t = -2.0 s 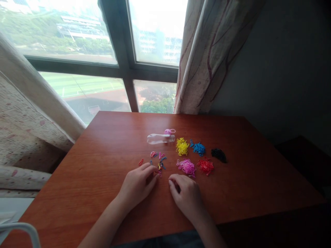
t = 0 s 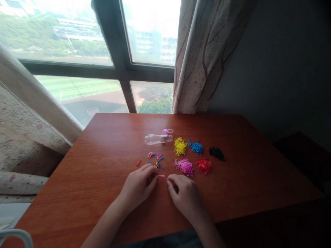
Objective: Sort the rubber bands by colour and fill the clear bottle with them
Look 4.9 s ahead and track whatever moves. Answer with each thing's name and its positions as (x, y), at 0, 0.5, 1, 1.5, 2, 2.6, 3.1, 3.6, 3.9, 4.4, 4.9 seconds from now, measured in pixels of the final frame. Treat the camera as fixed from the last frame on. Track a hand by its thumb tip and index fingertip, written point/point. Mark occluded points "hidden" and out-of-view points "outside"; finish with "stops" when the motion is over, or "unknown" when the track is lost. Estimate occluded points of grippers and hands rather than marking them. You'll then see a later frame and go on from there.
pink rubber band: (161, 176) (182, 160) hidden hidden hidden hidden hidden hidden hidden hidden hidden
blue rubber band: (161, 167) (161, 167) (161, 167) (161, 167) (163, 174) (201, 142) (197, 147) hidden hidden hidden hidden
left hand: (155, 176)/(157, 178) (179, 161)/(180, 162) (156, 164)/(156, 166) (153, 171)/(154, 172) (152, 171)/(153, 173) (152, 172)/(153, 174) (152, 172)/(154, 173) (152, 172)/(154, 173) (152, 172)/(155, 172) (157, 171)/(158, 168) (156, 170)/(158, 167)
right hand: (171, 182)/(168, 184) (173, 182)/(172, 188) (171, 181)/(168, 184) (165, 172)/(163, 170) (168, 178)/(166, 181) (203, 144)/(203, 147) (199, 148)/(198, 149) (195, 151)/(196, 154) (177, 174)/(174, 176) (169, 183)/(167, 186) (170, 183)/(167, 185)

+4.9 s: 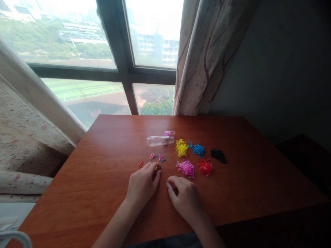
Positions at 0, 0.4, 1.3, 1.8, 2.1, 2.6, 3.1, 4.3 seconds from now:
black rubber band: hidden (160, 168) (167, 178) (182, 175) (224, 161) hidden hidden hidden
left hand: (158, 171)/(159, 169) (158, 171)/(160, 169) (162, 179)/(168, 179) (160, 177)/(164, 175) (158, 176)/(162, 174) (156, 173)/(159, 172) (147, 168)/(148, 167) (158, 170)/(158, 171)
right hand: (171, 184)/(168, 187) (171, 184)/(168, 187) (171, 182)/(167, 177) (186, 178)/(182, 176) (227, 162)/(226, 162) (229, 163)/(228, 162) (180, 183)/(176, 184) (177, 185)/(172, 185)

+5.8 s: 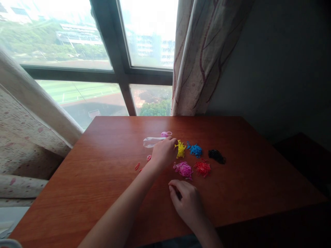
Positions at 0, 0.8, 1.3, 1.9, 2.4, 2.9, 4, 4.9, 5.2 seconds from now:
blue rubber band: (160, 163) (160, 163) (160, 163) (164, 162) (199, 146) hidden hidden hidden hidden
left hand: (175, 147)/(176, 147) (145, 173)/(147, 173) (145, 174)/(147, 175) (145, 175)/(147, 176) (145, 175)/(147, 177) (145, 175)/(147, 177) (153, 180)/(153, 181) (146, 180)/(148, 182) (146, 181)/(148, 183)
right hand: (173, 187)/(168, 188) (171, 185)/(166, 187) (163, 169)/(162, 163) (170, 163)/(169, 164) (203, 146)/(201, 149) (200, 143)/(198, 145) (169, 182)/(164, 183) (159, 176)/(154, 170) (159, 176)/(155, 173)

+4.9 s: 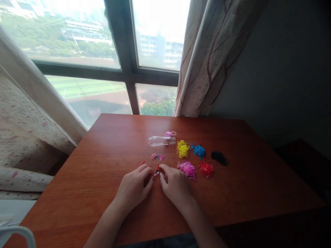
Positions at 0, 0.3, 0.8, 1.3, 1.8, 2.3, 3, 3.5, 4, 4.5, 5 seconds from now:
black rubber band: (158, 172) (158, 174) (158, 174) (183, 173) (225, 159) hidden hidden hidden hidden hidden hidden
pink rubber band: (155, 174) (155, 176) (155, 175) (156, 175) (156, 174) (156, 174) (163, 174) (187, 165) hidden hidden hidden
left hand: (150, 177)/(152, 179) (150, 178)/(152, 180) (150, 177)/(151, 180) (152, 176)/(151, 180) (154, 175)/(152, 179) (153, 175)/(152, 178) (158, 177)/(159, 179) (184, 167)/(184, 169) (180, 168)/(182, 169) (141, 163)/(140, 162) (143, 168)/(142, 170)
right hand: (163, 174)/(158, 168) (163, 174)/(159, 171) (162, 174)/(160, 176) (187, 174)/(185, 176) (228, 158)/(227, 159) (210, 166)/(208, 167) (174, 190)/(170, 192) (173, 190)/(171, 193) (174, 188)/(171, 192) stops

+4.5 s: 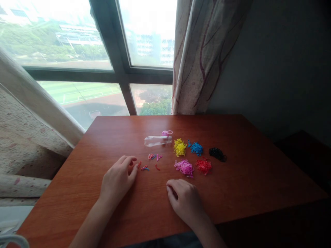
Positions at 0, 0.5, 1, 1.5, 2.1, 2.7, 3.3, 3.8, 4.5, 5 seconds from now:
red rubber band: (139, 165) (142, 166) (151, 170) (152, 172) (162, 179) (207, 162) hidden hidden hidden hidden
blue rubber band: (146, 169) (146, 169) (153, 174) stops
red rubber band: (144, 167) (144, 167) (153, 170) hidden hidden (151, 170) stops
small bunch of pink, red and blue rubber bands: (152, 156) (152, 156) (152, 156) (152, 156) (152, 156) (152, 156) (153, 158) (155, 159) (155, 166) (155, 166)
left hand: (137, 165)/(136, 163) (140, 169)/(140, 171) (148, 172)/(148, 176) (150, 175)/(150, 177) (154, 181)/(158, 184) (205, 164)/(203, 165) (163, 158)/(165, 158) (157, 159)/(158, 162) (148, 169)/(150, 168) (147, 172)/(148, 173)

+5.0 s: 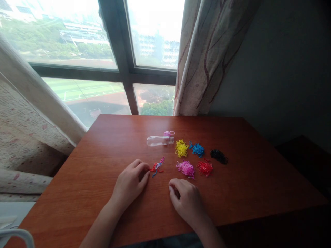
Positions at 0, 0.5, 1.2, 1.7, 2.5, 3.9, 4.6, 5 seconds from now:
blue rubber band: (155, 173) (155, 173) (155, 175) (188, 154) hidden hidden hidden hidden
red rubber band: (153, 169) (153, 169) (153, 169) hidden hidden (153, 169) (164, 182) (171, 181)
left hand: (149, 172)/(149, 173) (148, 173)/(149, 174) (150, 177)/(151, 179) (183, 156)/(184, 157) (173, 152)/(175, 152) (151, 168)/(153, 169) (159, 183)/(164, 186) (157, 179)/(162, 182)
right hand: (174, 187)/(170, 190) (174, 188)/(170, 191) (174, 188)/(171, 191) (173, 187)/(171, 190) (174, 187)/(170, 190) (174, 188)/(170, 191) (173, 187)/(168, 180) (176, 185)/(173, 185)

